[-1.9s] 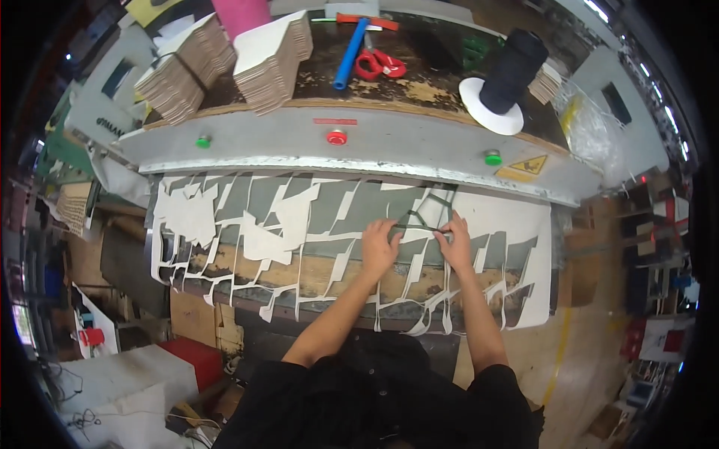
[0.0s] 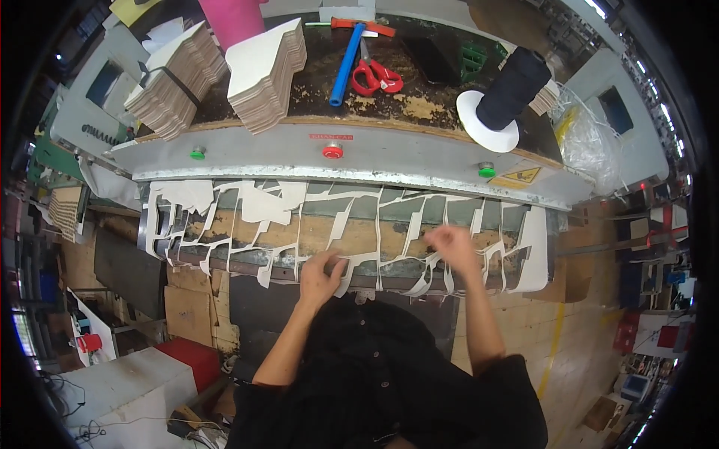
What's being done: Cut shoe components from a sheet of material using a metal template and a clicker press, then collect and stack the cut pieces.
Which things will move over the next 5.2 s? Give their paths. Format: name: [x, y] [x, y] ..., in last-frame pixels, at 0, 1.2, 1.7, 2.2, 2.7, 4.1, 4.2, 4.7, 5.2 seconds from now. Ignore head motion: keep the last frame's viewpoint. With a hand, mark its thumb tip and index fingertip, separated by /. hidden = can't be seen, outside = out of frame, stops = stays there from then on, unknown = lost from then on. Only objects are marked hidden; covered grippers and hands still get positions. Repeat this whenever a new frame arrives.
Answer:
green metal cutting die: hidden [428, 203] [467, 278] [406, 316] [460, 228] [459, 219] [459, 219] hidden hidden
white sheet with cutouts: [346, 224] [341, 250] [348, 254] [348, 254] [348, 254] [348, 254] [348, 254] [358, 233] [364, 230]
worn green sliding cutting board: [354, 236] [351, 267] [348, 279] [348, 279] [348, 279] [348, 279] [348, 279] [362, 250] [370, 236]
white cut shoe piece: hidden hidden [439, 268] [355, 291] [311, 236] [320, 241] stops
left hand: [344, 262]/[339, 252] [349, 278]/[339, 284] [362, 281]/[355, 284] [361, 269]/[363, 271] [363, 232]/[350, 211] [449, 263]/[442, 237] [450, 263]/[444, 236] [423, 300]/[417, 289] [428, 313]/[422, 299]
right hand: [426, 235]/[431, 238] [409, 238]/[416, 218] [489, 265]/[477, 256] [434, 311]/[414, 300] [454, 235]/[468, 222] [449, 247]/[464, 220] [450, 247]/[465, 220] [451, 235]/[461, 235] [457, 312]/[463, 298]

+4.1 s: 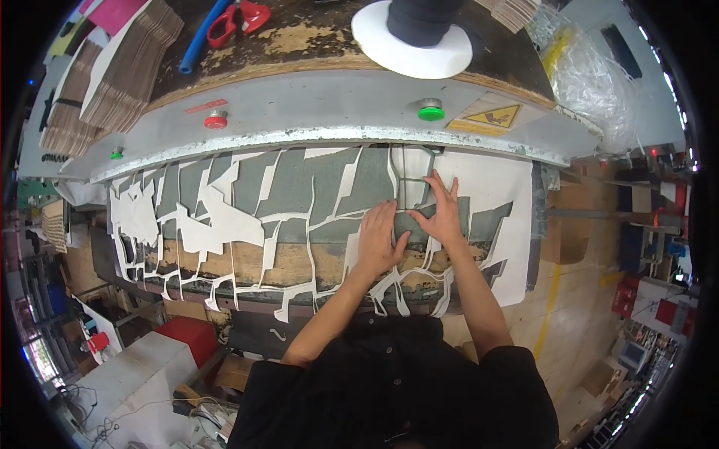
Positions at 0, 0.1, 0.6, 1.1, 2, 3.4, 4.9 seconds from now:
green metal cutting die: [416, 177] [415, 177] hidden hidden [422, 177] [449, 189] [468, 190]
white sheet with cutouts: [315, 220] [315, 220] [312, 197] [315, 195] [313, 210] [317, 237] [317, 237]
worn green sliding cutting board: [324, 245] [324, 245] [329, 210] [331, 196] [314, 223] [330, 256] [330, 256]
left hand: [406, 233]/[394, 202] [407, 233]/[396, 200] [371, 283]/[363, 269] [378, 298]/[369, 281] [381, 283]/[362, 283] [356, 241]/[335, 221] [437, 220]/[438, 211]
right hand: [409, 212]/[425, 177] [410, 212]/[427, 177] [394, 205]/[411, 204] [415, 296]/[424, 278] [419, 290]/[430, 281] [474, 204]/[466, 189] [478, 204]/[491, 200]

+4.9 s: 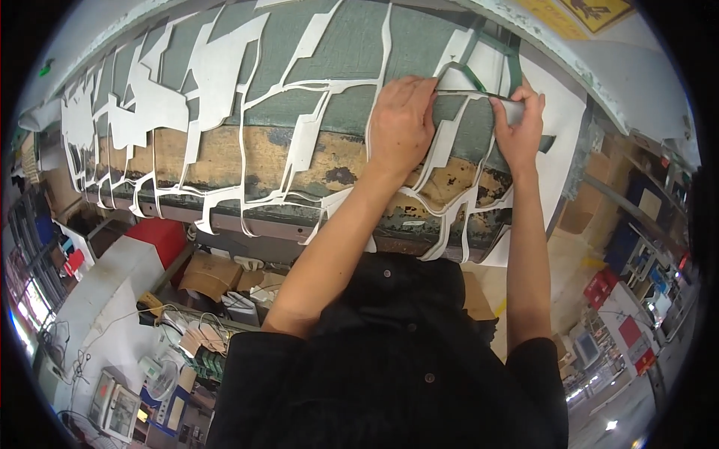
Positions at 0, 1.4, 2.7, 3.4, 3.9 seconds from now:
green metal cutting die: [483, 65] hidden [473, 49] [453, 227] [505, 94]
white sheet with cutouts: [315, 107] [296, 123] [301, 102] stops
worn green sliding cutting board: [320, 140] [316, 143] [300, 136] stops
white cut shoe piece: hidden hidden hidden [426, 183] [281, 118]
left hand: [431, 95]/[434, 80] [364, 239]/[350, 214] [411, 146]/[387, 91] [433, 187]/[432, 190] [379, 84]/[358, 50]
right hand: [493, 99]/[511, 97] [427, 247]/[444, 229] [427, 99]/[435, 69] [474, 226]/[444, 200] [517, 81]/[527, 83]

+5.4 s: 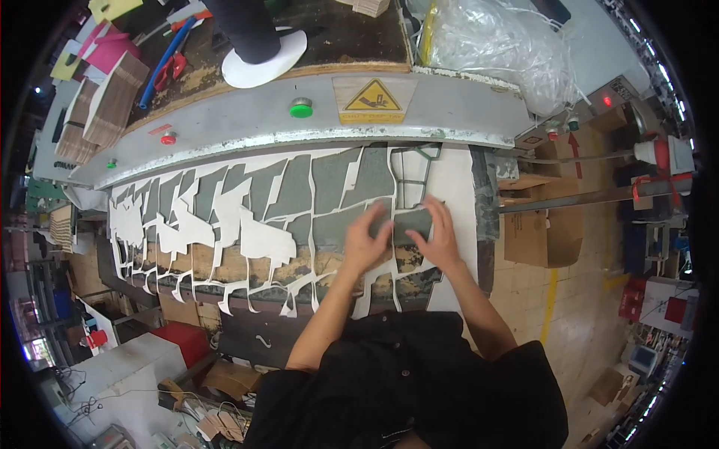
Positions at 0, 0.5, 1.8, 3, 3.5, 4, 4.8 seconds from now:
green metal cutting die: [412, 176] hidden [424, 175] [456, 257] [412, 284] [399, 276] [379, 246]
white sheet with cutouts: [298, 219] [302, 230] [281, 223] stops
worn green sliding cutting board: [309, 247] [322, 243] [291, 249] stops
stack of white cut shoe pieces: hidden hidden hidden [441, 256] [389, 257] [257, 233] [242, 222]
left hand: [391, 224]/[381, 203] [328, 205]/[318, 222] [402, 235]/[384, 202] [419, 267]/[421, 264] [372, 268]/[372, 259] [276, 237]/[255, 236] [241, 230]/[227, 196]
right hand: [409, 231]/[424, 203] [403, 320]/[406, 297] [418, 203]/[442, 180] [424, 281]/[442, 252] [397, 318]/[403, 276] [385, 302]/[389, 280] [375, 288]/[384, 267]

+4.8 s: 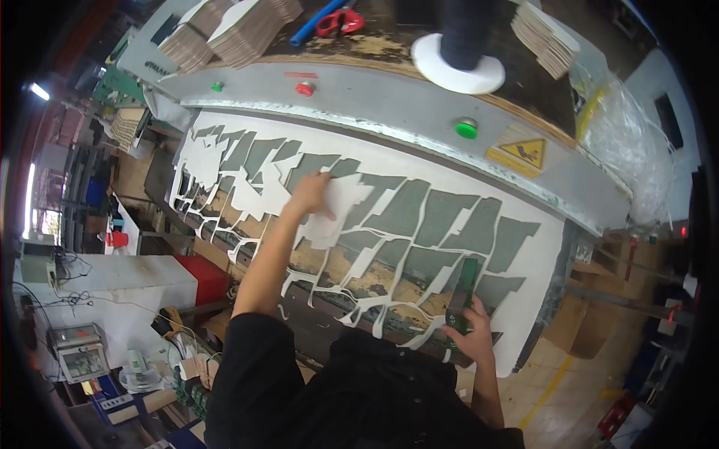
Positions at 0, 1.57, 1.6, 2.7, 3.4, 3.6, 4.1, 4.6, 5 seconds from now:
green metal cutting die: [463, 294] [365, 281] stops
stack of white cut shoe pieces: [335, 210] [312, 227] [301, 223] [273, 276] [271, 263] [273, 268] [285, 288] [272, 280] [271, 292]
white cut shoe piece: [248, 199] [248, 199] [248, 199] [233, 173] [221, 172] [223, 173] [220, 163] [212, 154] [206, 147]
pile of white cut shoe pieces: [203, 159] [203, 159] [203, 159] [203, 159] [194, 152] [195, 152] [199, 145] [202, 152] [200, 145]
left hand: [332, 218]/[329, 177] [283, 227]/[291, 200] [284, 230]/[291, 202] [229, 168]/[232, 166] [222, 173]/[216, 161] [221, 176]/[219, 159] [220, 167]/[216, 151] [211, 150]/[222, 131] [204, 144]/[201, 137]
right hand: [443, 331]/[458, 315] [289, 253]/[305, 233] [286, 252]/[301, 232] [269, 276]/[289, 266] [262, 261]/[292, 252] [265, 265]/[293, 255] [280, 289]/[304, 283] [265, 280]/[292, 275] [270, 297]/[288, 287]

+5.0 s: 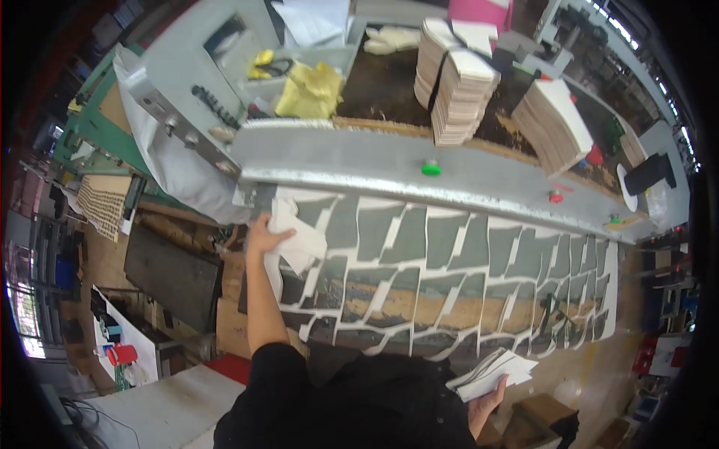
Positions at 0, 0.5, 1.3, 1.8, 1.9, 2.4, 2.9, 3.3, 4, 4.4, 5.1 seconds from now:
stack of white cut shoe pieces: [491, 374] [468, 323] [432, 317] [423, 315] [417, 312] [409, 310] [414, 310] stops
white cut shoe piece: [297, 238] [312, 262] hidden hidden hidden hidden hidden hidden hidden hidden hidden
pile of white cut shoe pieces: [292, 236] [314, 249] hidden hidden hidden hidden hidden hidden hidden hidden hidden
left hand: [294, 233]/[275, 222] [314, 255]/[295, 217] [418, 356]/[402, 299] [411, 329]/[419, 300] [400, 326]/[404, 291] [368, 291]/[377, 264] [406, 334]/[408, 282] [408, 326]/[405, 279] [408, 326]/[406, 280] [400, 324]/[402, 280] [398, 323]/[393, 294]
right hand: [505, 375]/[501, 361] [472, 320]/[479, 305] [437, 336]/[433, 297] [412, 339]/[435, 296] [411, 335]/[441, 295] [405, 339]/[434, 290] [419, 333]/[441, 288] [412, 335]/[435, 289] [435, 300]/[437, 284] [444, 309]/[436, 303] [430, 301]/[420, 294]

